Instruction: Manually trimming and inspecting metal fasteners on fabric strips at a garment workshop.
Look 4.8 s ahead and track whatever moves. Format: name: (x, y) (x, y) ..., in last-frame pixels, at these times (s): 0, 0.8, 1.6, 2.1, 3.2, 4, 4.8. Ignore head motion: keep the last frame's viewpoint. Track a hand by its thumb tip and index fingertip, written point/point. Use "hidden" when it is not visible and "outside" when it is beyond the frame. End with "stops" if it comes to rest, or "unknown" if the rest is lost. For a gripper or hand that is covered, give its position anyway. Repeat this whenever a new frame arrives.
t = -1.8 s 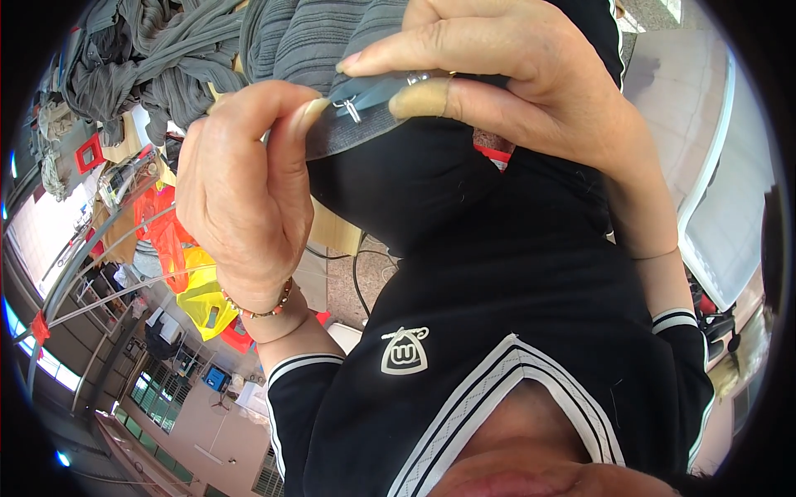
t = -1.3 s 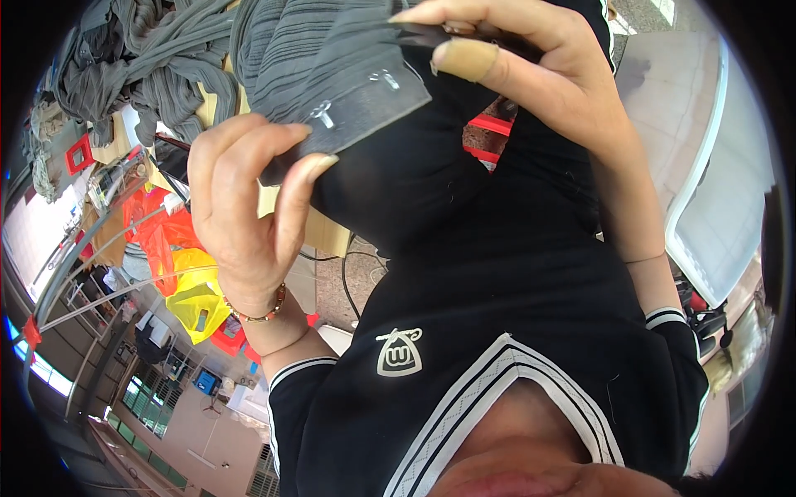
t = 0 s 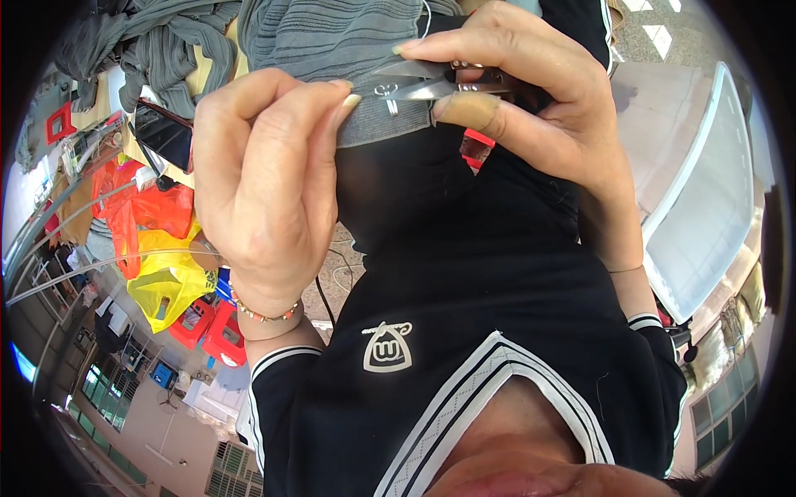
thread snips: (450, 82) (422, 90) (490, 30) (485, 19) (661, 60) (601, 59) (540, 55)
gray ribbed knit garment: (338, 56) (345, 53) (344, 14) outside outside outside outside
left hand: (332, 105)/(336, 80) (339, 108)/(323, 97) (379, 116)/(375, 66) (382, 132)/(379, 69) (449, 21)/(450, 13) (472, 18)/(461, 27) (471, 11)/(468, 14)
right hand: (454, 118)/(415, 36) (453, 113)/(412, 50) (498, 64)/(477, 11) (457, 37)/(446, 14) (694, 62)/(680, 78) (599, 70)/(583, 24) (542, 78)/(532, 26)

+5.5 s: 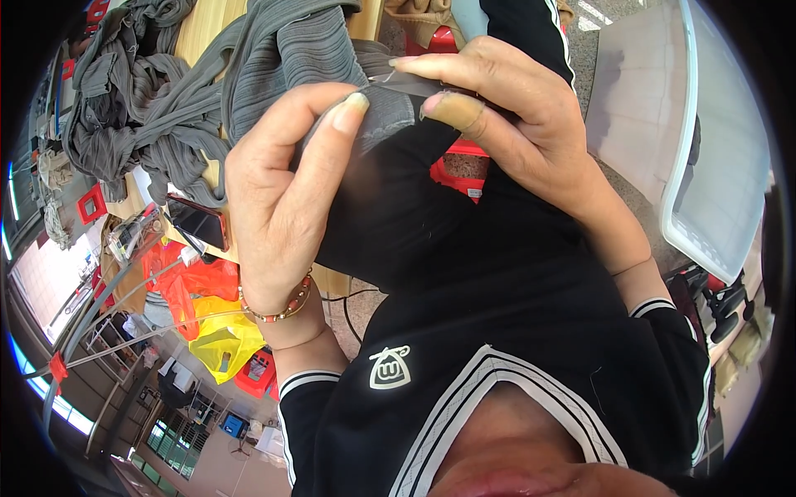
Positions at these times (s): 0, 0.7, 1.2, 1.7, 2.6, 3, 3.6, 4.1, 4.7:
thread snips: (425, 88) (435, 102) (436, 96) outside outside outside outside outside (515, 4)
gray ribbed knit garment: (313, 56) (316, 57) (350, 104) (337, 67) (329, 63) (309, 106) (338, 107) (330, 109) (344, 94)
left hand: (349, 107)/(359, 100) (329, 92)/(333, 74) (325, 83)/(340, 62) (315, 141)/(323, 85) (242, 165)/(262, 138) (235, 222)/(244, 167) (229, 207)/(234, 190) (152, 269)/(165, 254) (284, 158)/(276, 155)
right hand: (440, 108)/(410, 67) (449, 124)/(419, 72) (448, 115)/(410, 59) (446, 38)/(430, 33) (502, 6)/(483, 6) outside (491, 20)/(480, 23) (488, 21)/(473, 24) (500, 18)/(488, 21)

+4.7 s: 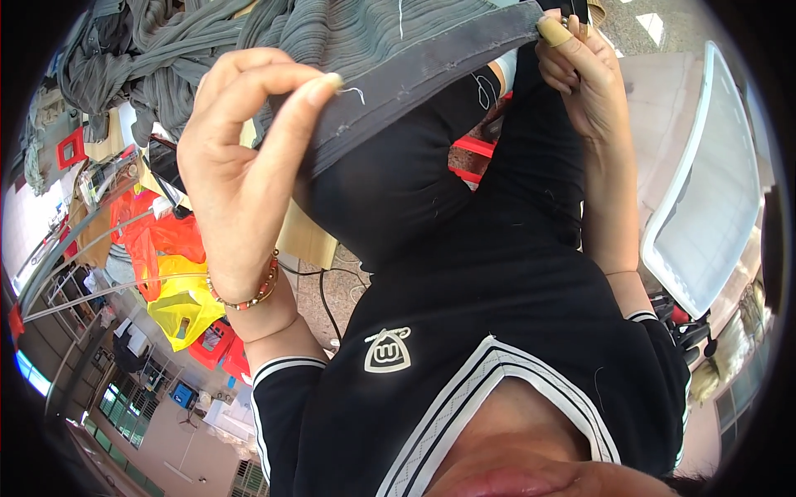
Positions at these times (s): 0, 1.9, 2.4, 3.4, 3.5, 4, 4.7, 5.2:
thread snips: (573, 16) (590, 12) (650, 15) (400, 107) (401, 105) (402, 117) (472, 48) (645, 31)
gray ribbed knit garment: (379, 52) (366, 55) (368, 59) (321, 102) (318, 105) (305, 122) (308, 118) (408, 59)
left hand: (321, 90)/(313, 84) (182, 119)/(215, 100) (263, 167)/(283, 168) (274, 149)/(280, 133) (275, 150)/(282, 134) (267, 170)/(287, 127) (259, 183)/(273, 176) (265, 150)/(292, 129)
right hand: (556, 24)/(542, 23) (573, 27)/(560, 19) (633, 15)/(617, 11) (417, 127)/(366, 89) (415, 123)/(367, 89) (423, 143)/(374, 96) (429, 101)/(446, 71) (594, 55)/(601, 47)

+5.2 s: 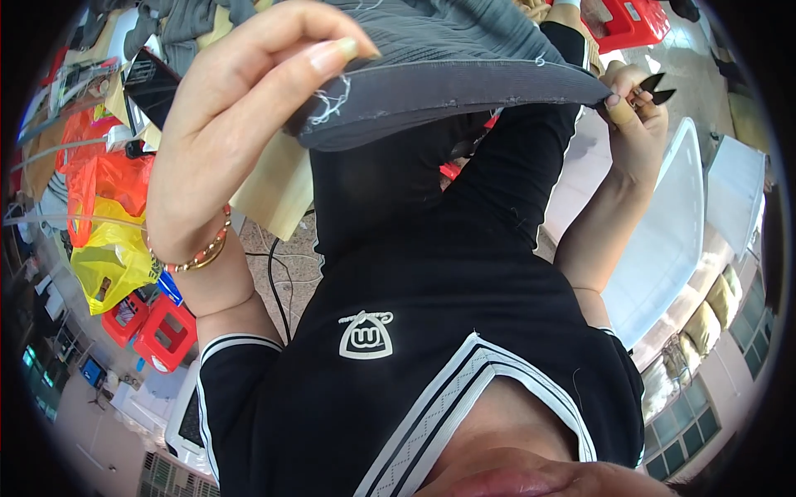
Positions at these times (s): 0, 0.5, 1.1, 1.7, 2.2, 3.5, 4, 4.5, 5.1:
thread snips: (648, 93) (604, 82) (607, 83) (599, 76) (597, 67) stops
gray ribbed knit garment: (442, 52) (446, 41) (491, 41) (400, 62) (397, 68) (423, 56) (408, 52) (400, 54) (399, 53)
left hand: (332, 56)/(356, 55) (417, 17)/(416, 20) (480, 29)/(464, 35) (296, 51)/(303, 50) (266, 86)/(272, 81) (320, 84)/(327, 73) (294, 89)/(297, 83) (277, 93)/(283, 98) (227, 83)/(247, 97)
right hand: (602, 99)/(608, 95) (560, 96)/(577, 96) (568, 89)/(580, 85) (559, 85)/(568, 82) stops

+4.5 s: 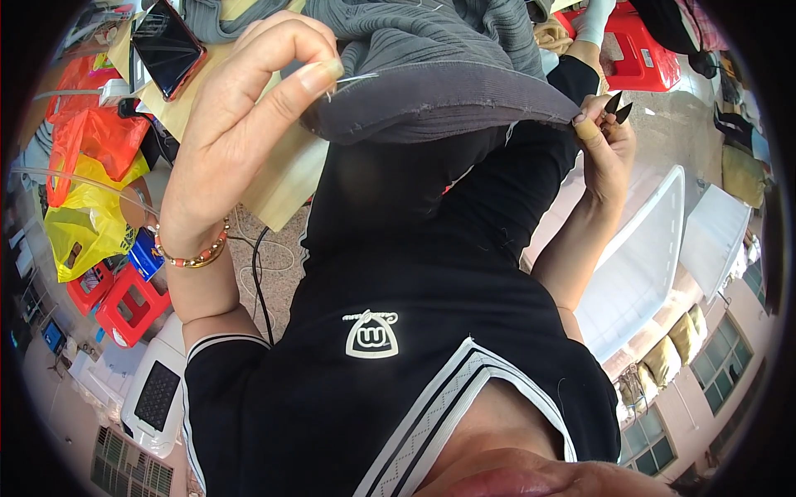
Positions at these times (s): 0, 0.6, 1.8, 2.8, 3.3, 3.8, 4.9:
thread snips: (616, 112) (615, 111) hidden (492, 97) (524, 88) (512, 37) (585, 141)
gray ribbed knit garment: (429, 60) (428, 58) (392, 50) (384, 64) (403, 39) outside hidden
left hand: (318, 73)/(320, 81) (263, 49)/(278, 69) (347, 52)/(364, 53) (278, 81)/(304, 54) (324, 144)/(326, 22) outside unknown
right hand: (575, 120)/(586, 118) (576, 121)/(587, 118) (592, 89)/(592, 71) (496, 118)/(487, 73) (482, 112)/(496, 30) (474, 65)/outside (572, 140)/(565, 123)

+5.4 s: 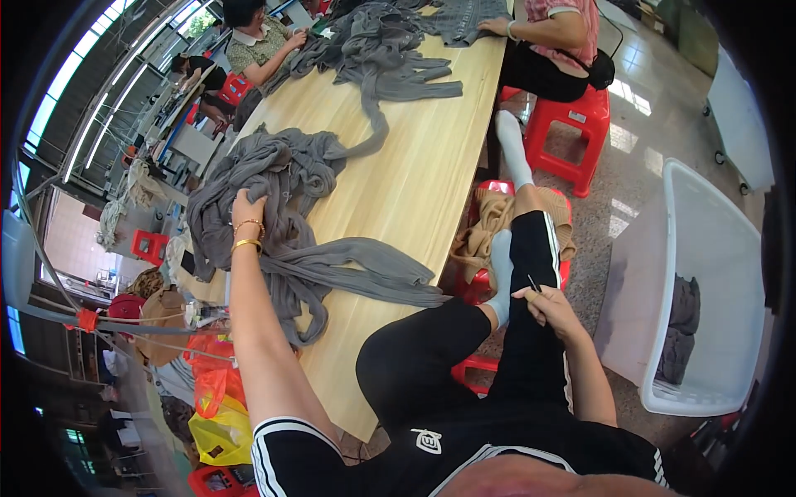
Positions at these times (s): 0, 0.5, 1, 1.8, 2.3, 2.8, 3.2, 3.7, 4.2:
thread snips: (535, 288) (545, 275) (537, 280) (513, 283) (381, 289) (388, 271) hidden hidden hidden
gray ribbed knit garment: (243, 205) (229, 189) (317, 237) (292, 242) (282, 296) (358, 294) (374, 261) (400, 234) (403, 173)
left hand: (264, 196)/(245, 190) (175, 166)/(171, 149) (264, 240)/(272, 235) (216, 259)/(216, 244) (221, 372)/(223, 326) (286, 274)/(285, 258) (406, 282)/(379, 257) (406, 263)/(402, 248) (409, 184)/(392, 180)
right hand: (528, 292)/(518, 299) (536, 280)/(527, 285) (528, 286)/(519, 289) (501, 291)/(494, 291) (357, 310)/(345, 285) (340, 300)/(338, 257) (403, 137)/(382, 145) (570, 72)/(613, 128) (597, 145)/(671, 240)

